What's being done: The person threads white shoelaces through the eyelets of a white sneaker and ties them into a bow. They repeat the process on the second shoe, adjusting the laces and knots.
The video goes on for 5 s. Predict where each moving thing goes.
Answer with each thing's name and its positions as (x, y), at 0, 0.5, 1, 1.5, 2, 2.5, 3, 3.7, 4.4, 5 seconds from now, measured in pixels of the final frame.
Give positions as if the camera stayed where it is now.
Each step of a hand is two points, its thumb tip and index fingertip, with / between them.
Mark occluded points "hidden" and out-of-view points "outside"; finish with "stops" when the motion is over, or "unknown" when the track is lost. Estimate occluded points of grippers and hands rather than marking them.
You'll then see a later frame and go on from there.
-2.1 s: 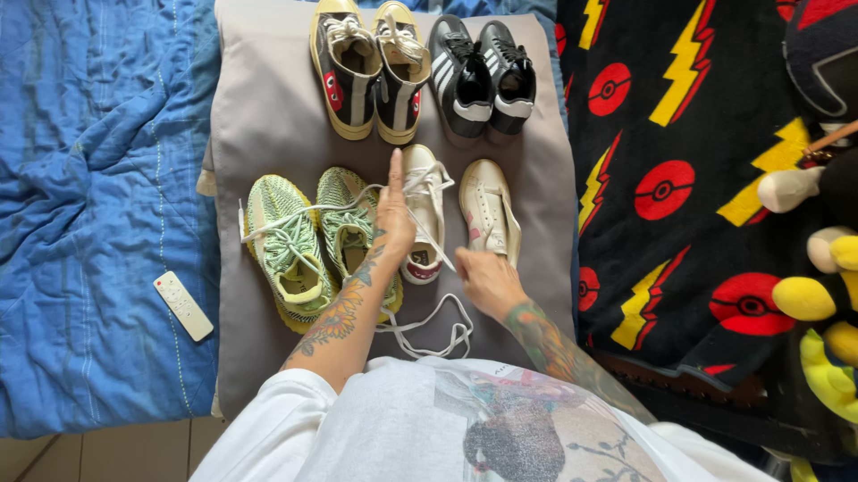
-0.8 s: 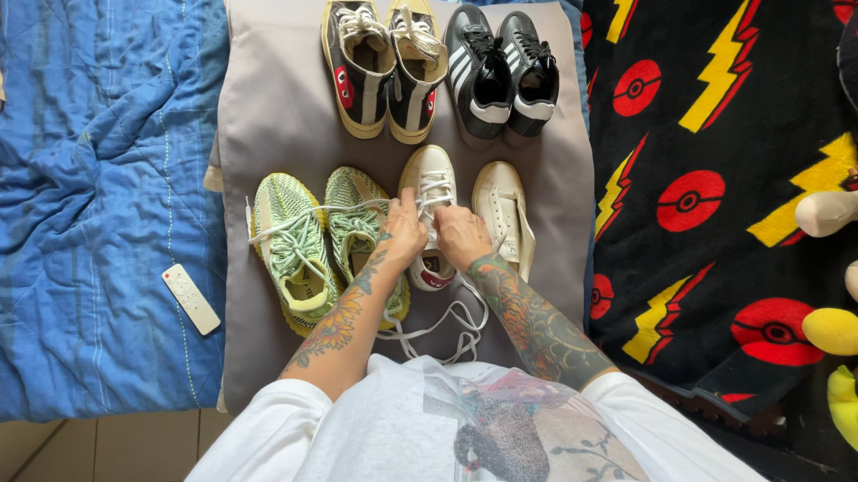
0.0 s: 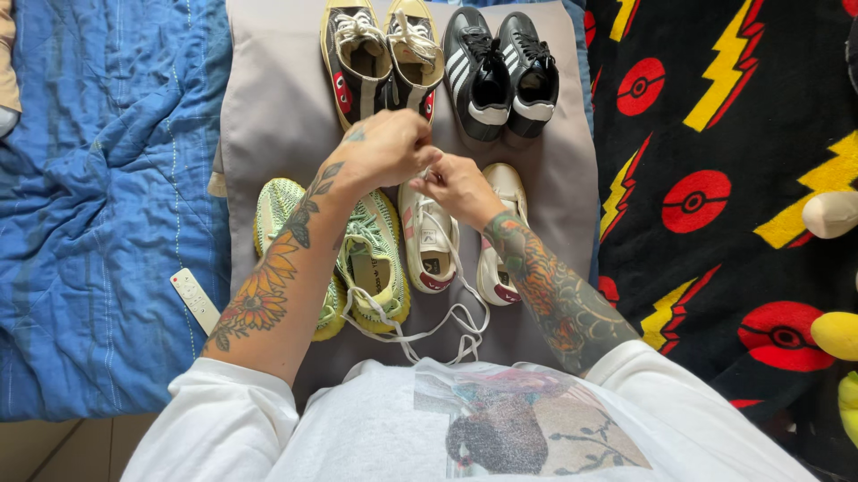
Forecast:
white shoelace: (425, 204) (471, 167) (447, 152) (440, 204) (485, 164) (448, 196) (447, 194) (437, 203) (420, 290) (433, 219)
left hand: (434, 157)/(419, 158) (515, 126)/(533, 76) (565, 92)/(550, 108) (546, 95)/(541, 95) (489, 127)/(483, 112) (438, 208)/(441, 206) (442, 208)/(441, 203) (424, 209)/(425, 213) (371, 375)/(385, 376) (419, 216)/(410, 199)
right hand: (417, 183)/(426, 175) (558, 66)/(545, 78) (600, 113)/(594, 104) (532, 119)/(553, 116) (470, 187)/(468, 184) (454, 194)/(464, 196) (451, 201)/(459, 205) (449, 216)/(465, 212) (452, 215)/(463, 214) (457, 227)/(462, 223)

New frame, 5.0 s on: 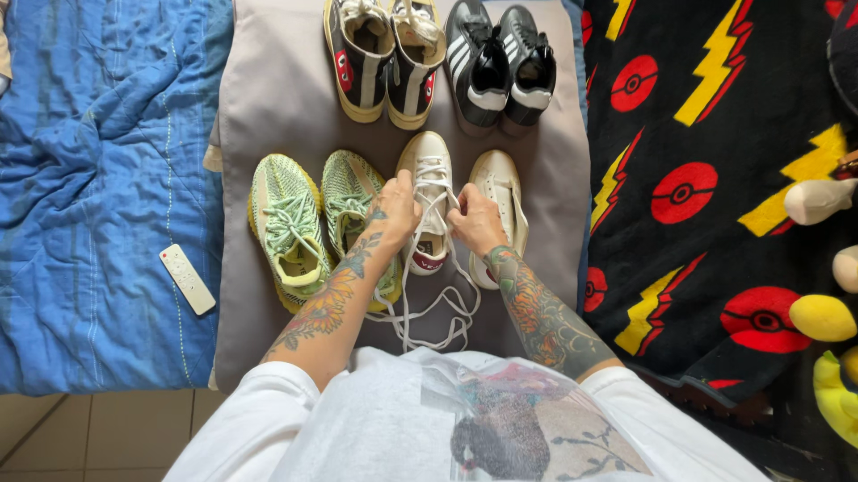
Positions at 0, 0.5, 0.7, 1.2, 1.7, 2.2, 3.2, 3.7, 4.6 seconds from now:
white sneaker with maroon heel: (428, 204) (425, 201) (426, 202) (438, 231) (438, 231) (438, 231) (420, 193) (427, 195) (441, 204)
white shoelace: (430, 204) (428, 199) (430, 202) (461, 223) (450, 248) (442, 245) (423, 188) (425, 202) (475, 183)
left hand: (416, 200)/(408, 183) (408, 228)/(410, 221) (417, 229)/(417, 222) (504, 204)/(499, 216) (594, 241)/(586, 242) (529, 358)/(530, 352) (434, 224)/(439, 212) (419, 222)/(427, 212) (442, 222)/(442, 213)
right hand: (453, 212)/(458, 209) (437, 229)/(440, 224) (443, 226)/(446, 222) (492, 240)/(491, 230) (605, 240)/(604, 227) (479, 222)/(475, 221) (433, 202)/(431, 193) (435, 233)/(435, 226) (544, 140)/(537, 162)

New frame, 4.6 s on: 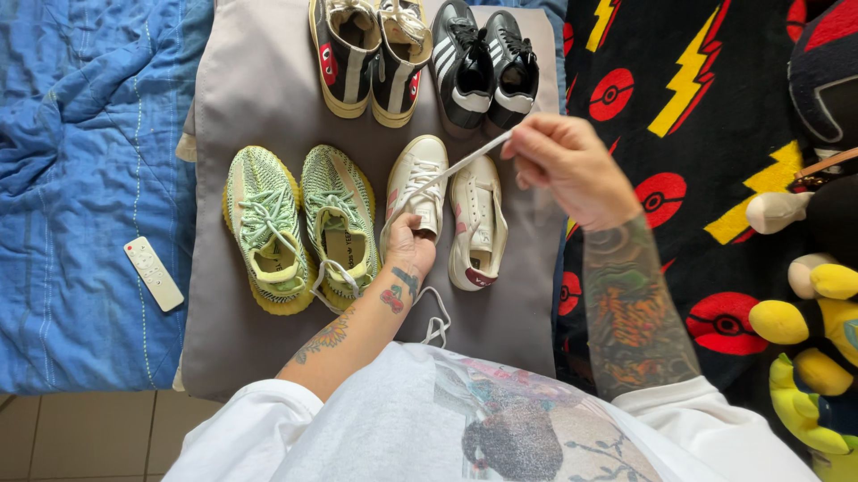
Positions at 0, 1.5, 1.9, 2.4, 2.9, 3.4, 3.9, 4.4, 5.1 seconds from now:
white shoelace: (449, 171) (392, 203) (389, 203) (387, 197) (410, 181) (449, 155) (445, 181) (451, 209) (423, 169)
left hand: (418, 214)/(418, 206) (423, 216)/(415, 202) (422, 215)/(409, 201) (411, 202)/(401, 191) (413, 157)/(403, 124) (487, 123)/(494, 131) (486, 170)/(489, 176) (462, 163)/(466, 163) (418, 171)/(414, 170)
right hand: (518, 132)/(510, 153) (422, 196)/(411, 185) (413, 198)/(411, 195) (405, 185)/(405, 177) (425, 161)/(422, 150) (525, 110)/(520, 99) (428, 201)/(428, 183) (489, 322)/(463, 287) (435, 179)/(432, 173)

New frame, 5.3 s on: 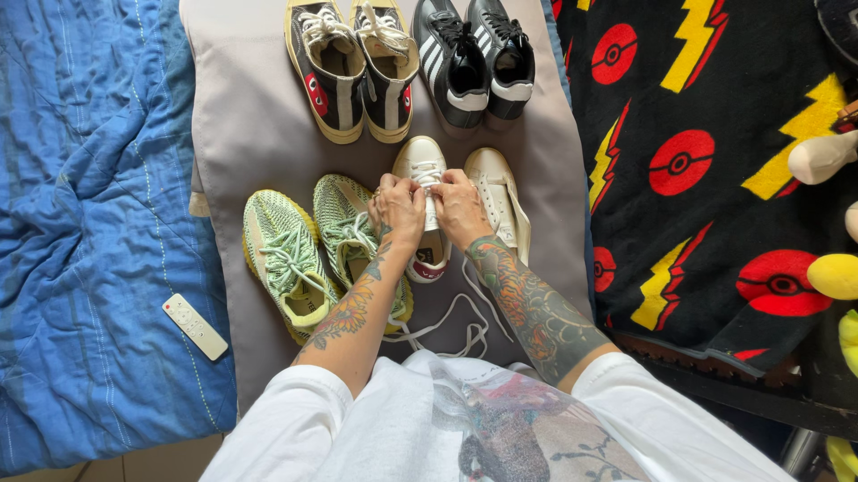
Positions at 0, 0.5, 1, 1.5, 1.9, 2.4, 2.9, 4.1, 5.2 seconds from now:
white shoelace: (428, 187) (434, 180) (429, 178) (428, 180) (428, 177) (431, 176) (406, 207) (395, 215) (399, 217)
left hand: (422, 191)/(417, 192) (425, 190)/(422, 187) (421, 195)/(419, 188) (424, 193)/(421, 187) (415, 184)/(413, 179) (429, 192)/(423, 190) (435, 240)/(433, 238) (432, 226)/(427, 213) (414, 217)/(404, 219)
right hand: (435, 194)/(432, 190) (439, 199)/(434, 186) (436, 196)/(434, 190) (434, 194)/(429, 186) (439, 197)/(433, 193) (437, 198)/(432, 192) (430, 204)/(424, 193) (418, 210)/(413, 199) (428, 222)/(425, 216)

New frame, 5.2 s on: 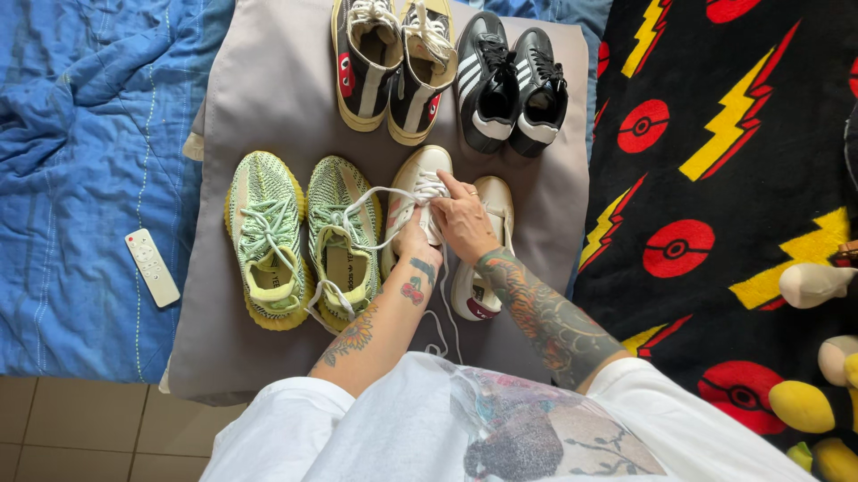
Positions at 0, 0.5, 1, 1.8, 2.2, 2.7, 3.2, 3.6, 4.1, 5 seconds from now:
white sneaker with maroon heel: (418, 205) (415, 205) (418, 207) (436, 179) (434, 188) (430, 210) (428, 227) (428, 227) (428, 227) (416, 207)
white shoelace: (406, 195) (405, 196) (422, 204) (480, 280) (448, 217) (450, 231) (449, 234) (458, 234) (455, 254) (431, 208)
left hand: (416, 205)/(405, 204) (416, 203)/(400, 202) (416, 206)/(409, 196) (425, 183)/(435, 176) (417, 193)/(432, 186) (445, 228)/(449, 229) (451, 241)/(445, 244) (510, 271)/(507, 264) (443, 223)/(452, 219) (413, 214)/(418, 210)
right hand: (433, 208)/(431, 202) (431, 204)/(430, 199) (467, 234)/(472, 228) (526, 428)/(521, 419) (452, 230)/(460, 224) (468, 234)/(471, 233) (466, 252)/(459, 249) (468, 335)/(465, 324) (473, 356)/(480, 365) (433, 200)/(435, 196)

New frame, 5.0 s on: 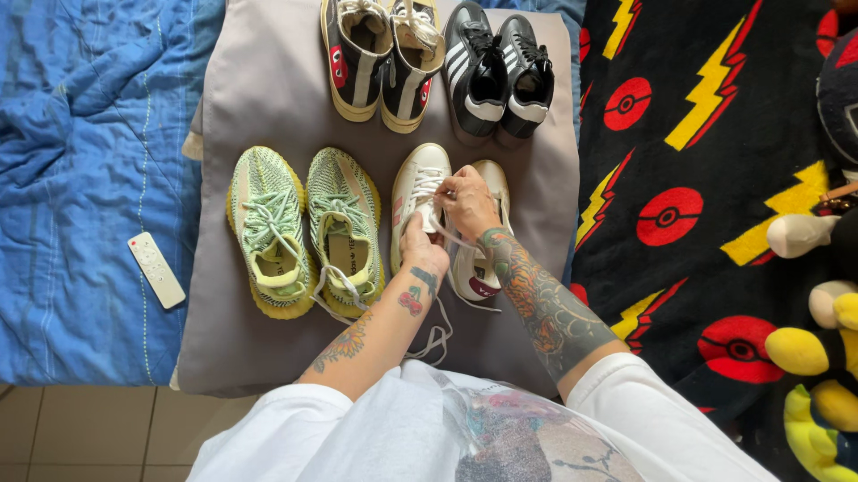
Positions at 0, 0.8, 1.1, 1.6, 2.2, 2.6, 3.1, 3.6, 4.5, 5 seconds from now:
white sneaker with maroon heel: (420, 208) (419, 203) (423, 200) (431, 194) (426, 197) (430, 198) (428, 202) (429, 202) (442, 213) (436, 220)
white shoelace: (434, 208) (428, 192) (433, 187) (440, 178) (439, 186) (442, 184) (428, 196) (428, 195) (451, 206) (447, 198)
left hand: (416, 215)/(421, 211) (410, 209)/(408, 197) (415, 199)/(424, 187) (425, 194)/(429, 181) (420, 202)/(412, 183) (425, 203)/(418, 186) (416, 198)/(428, 188) (418, 199)/(424, 187) (421, 244)/(428, 250) (435, 209)/(426, 199)
right hand: (436, 200)/(438, 196) (434, 200)/(434, 196) (439, 191)/(442, 189) (448, 186)/(451, 184) (443, 195)/(446, 194) (442, 196)/(445, 193) (435, 197)/(436, 196) (432, 197)/(432, 187) (479, 204)/(476, 195) (461, 206)/(464, 199)

